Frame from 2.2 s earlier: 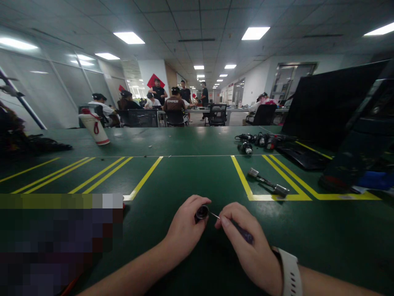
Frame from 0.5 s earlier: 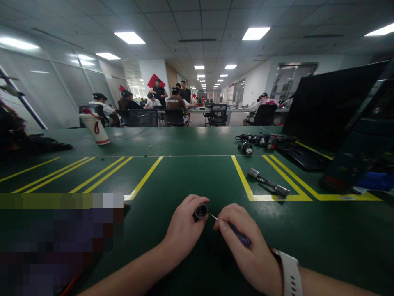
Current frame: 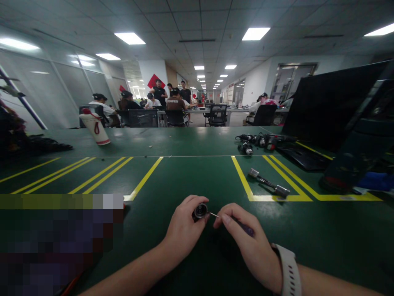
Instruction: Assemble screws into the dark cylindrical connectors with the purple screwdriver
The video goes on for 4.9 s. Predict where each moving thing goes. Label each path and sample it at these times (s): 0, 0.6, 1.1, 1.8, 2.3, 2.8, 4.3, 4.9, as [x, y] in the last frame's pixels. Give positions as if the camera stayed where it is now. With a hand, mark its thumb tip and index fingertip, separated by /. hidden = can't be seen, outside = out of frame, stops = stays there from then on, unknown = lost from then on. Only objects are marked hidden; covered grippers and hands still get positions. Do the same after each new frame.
purple screwdriver: [236, 224] [235, 227] [237, 226] [236, 224] [236, 223] [237, 223] [239, 217] [220, 213]
dark cylindrical connector: [201, 211] [200, 210] [200, 210] [199, 211] [198, 208] [196, 205] [196, 205] [212, 222]
left hand: [205, 215]/[210, 203] [204, 214]/[210, 202] [205, 214]/[209, 202] [204, 214]/[209, 202] [204, 212]/[207, 199] [206, 207]/[205, 196] [196, 201]/[205, 196] [206, 218]/[215, 199]
right hand: [223, 216]/[219, 229] [222, 218]/[218, 231] [224, 217]/[219, 230] [222, 214]/[217, 229] [225, 213]/[218, 227] [227, 212]/[219, 225] [229, 209]/[226, 218] [216, 231]/[206, 218]

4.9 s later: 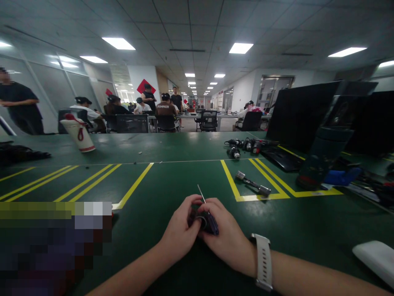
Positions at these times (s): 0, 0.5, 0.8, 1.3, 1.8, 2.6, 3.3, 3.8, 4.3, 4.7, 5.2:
purple screwdriver: [209, 215] [219, 198] [262, 161] hidden hidden [251, 185] [216, 211] [231, 206] [228, 218] [228, 225] [229, 234]
dark cylindrical connector: [200, 220] [214, 207] [259, 164] [269, 175] [267, 178] stops
dark cylindrical connector: [263, 190] [263, 190] [263, 190] [263, 190] [263, 190] [245, 190] [206, 218] [191, 212] [189, 213] [189, 218] [192, 221]
left hand: [196, 221]/[205, 202] [202, 219]/[206, 199] [204, 218]/[207, 201] [205, 220]/[208, 204] [206, 220]/[209, 205] [205, 224]/[211, 205] [196, 230]/[207, 211] [202, 214]/[200, 212] [198, 214]/[197, 214] [201, 217]/[194, 222] [201, 219]/[194, 224]
right hand: [206, 232]/[196, 220] [213, 209]/[209, 199] [250, 168]/[253, 162] [264, 174]/[265, 170] [265, 171]/[266, 167] [246, 196]/[244, 187] [209, 229]/[205, 216] [224, 199]/[214, 208] [217, 216]/[220, 219] [217, 217]/[222, 226] [218, 226]/[220, 240]

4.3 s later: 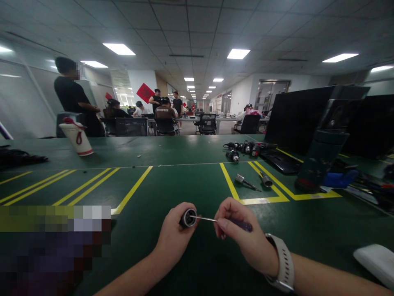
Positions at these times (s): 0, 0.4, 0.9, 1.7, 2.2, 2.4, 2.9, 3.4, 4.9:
purple screwdriver: [228, 222] [228, 230] [229, 239] [230, 237] [229, 227] [229, 236] [229, 228] stops
dark cylindrical connector: [188, 218] [188, 222] [191, 226] [193, 228] [192, 227] [193, 229] [192, 227] stops
left hand: [198, 218]/[196, 218] [201, 222]/[193, 227] [201, 223]/[194, 229] [201, 227]/[195, 232] [201, 227]/[197, 231] [201, 227]/[197, 233] [201, 227]/[196, 232] stops
right hand: [216, 221]/[220, 223] [216, 221]/[222, 231] [217, 230]/[220, 245] [217, 225]/[223, 241] [219, 217]/[223, 230] [216, 225]/[223, 239] [218, 217]/[222, 229] stops

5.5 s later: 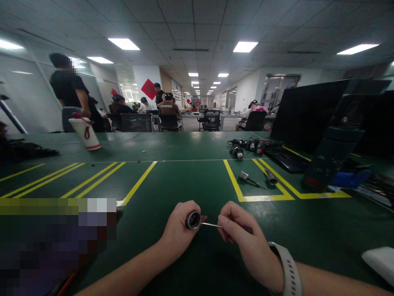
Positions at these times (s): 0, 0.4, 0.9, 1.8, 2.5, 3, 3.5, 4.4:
right hand: [219, 217]/[223, 231] [220, 210]/[223, 223] [219, 211]/[222, 223] [219, 210]/[222, 222] [219, 210]/[223, 222] [219, 213]/[223, 226] [218, 214]/[221, 228] [218, 210]/[220, 223]

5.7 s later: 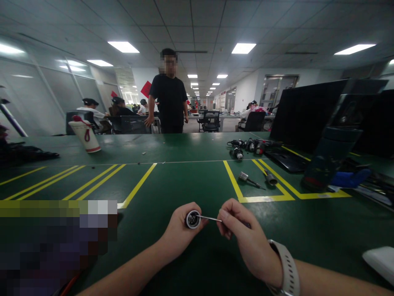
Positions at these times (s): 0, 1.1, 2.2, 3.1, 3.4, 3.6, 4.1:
purple screwdriver: [228, 222] [230, 228] [229, 223] [230, 222] [231, 221] [230, 223] [228, 213]
left hand: [207, 221]/[199, 224] [204, 222]/[201, 224] [205, 223]/[200, 226] [206, 220]/[198, 221] [205, 217]/[198, 218] [205, 217]/[198, 218] [211, 228]/[205, 226]
right hand: [220, 210]/[221, 223] [217, 218]/[222, 233] [217, 215]/[223, 228] [220, 211]/[225, 226] [222, 211]/[226, 225] [222, 213]/[226, 227] [217, 216]/[213, 220]

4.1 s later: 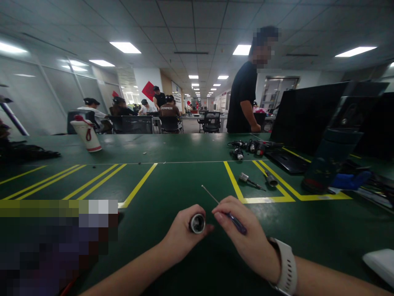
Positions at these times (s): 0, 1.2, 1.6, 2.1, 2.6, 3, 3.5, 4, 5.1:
purple screwdriver: [228, 214] [268, 166] [266, 175] [252, 173] [232, 192] [225, 202] [238, 227] [230, 233] [228, 225]
dark cylindrical connector: [198, 224] [265, 171] [263, 176] [262, 177] stops
dark cylindrical connector: [244, 178] [244, 178] [244, 178] [245, 178] [216, 189] [194, 215] [193, 218] [194, 224] [193, 223]
left hand: [211, 229]/[205, 226] [214, 235]/[217, 207] [214, 236]/[218, 211] [215, 235]/[219, 212] [210, 216]/[209, 201] [204, 216]/[204, 203] [204, 218]/[200, 217] [205, 223]/[200, 224] [204, 224]/[200, 225]
right hand: [217, 216]/[214, 220] [261, 171]/[262, 169] [259, 173]/[262, 172] [244, 182]/[244, 178] [228, 196]/[226, 197] [220, 208]/[213, 205] [224, 219]/[224, 240] [216, 230]/[216, 239] [214, 224]/[216, 228]

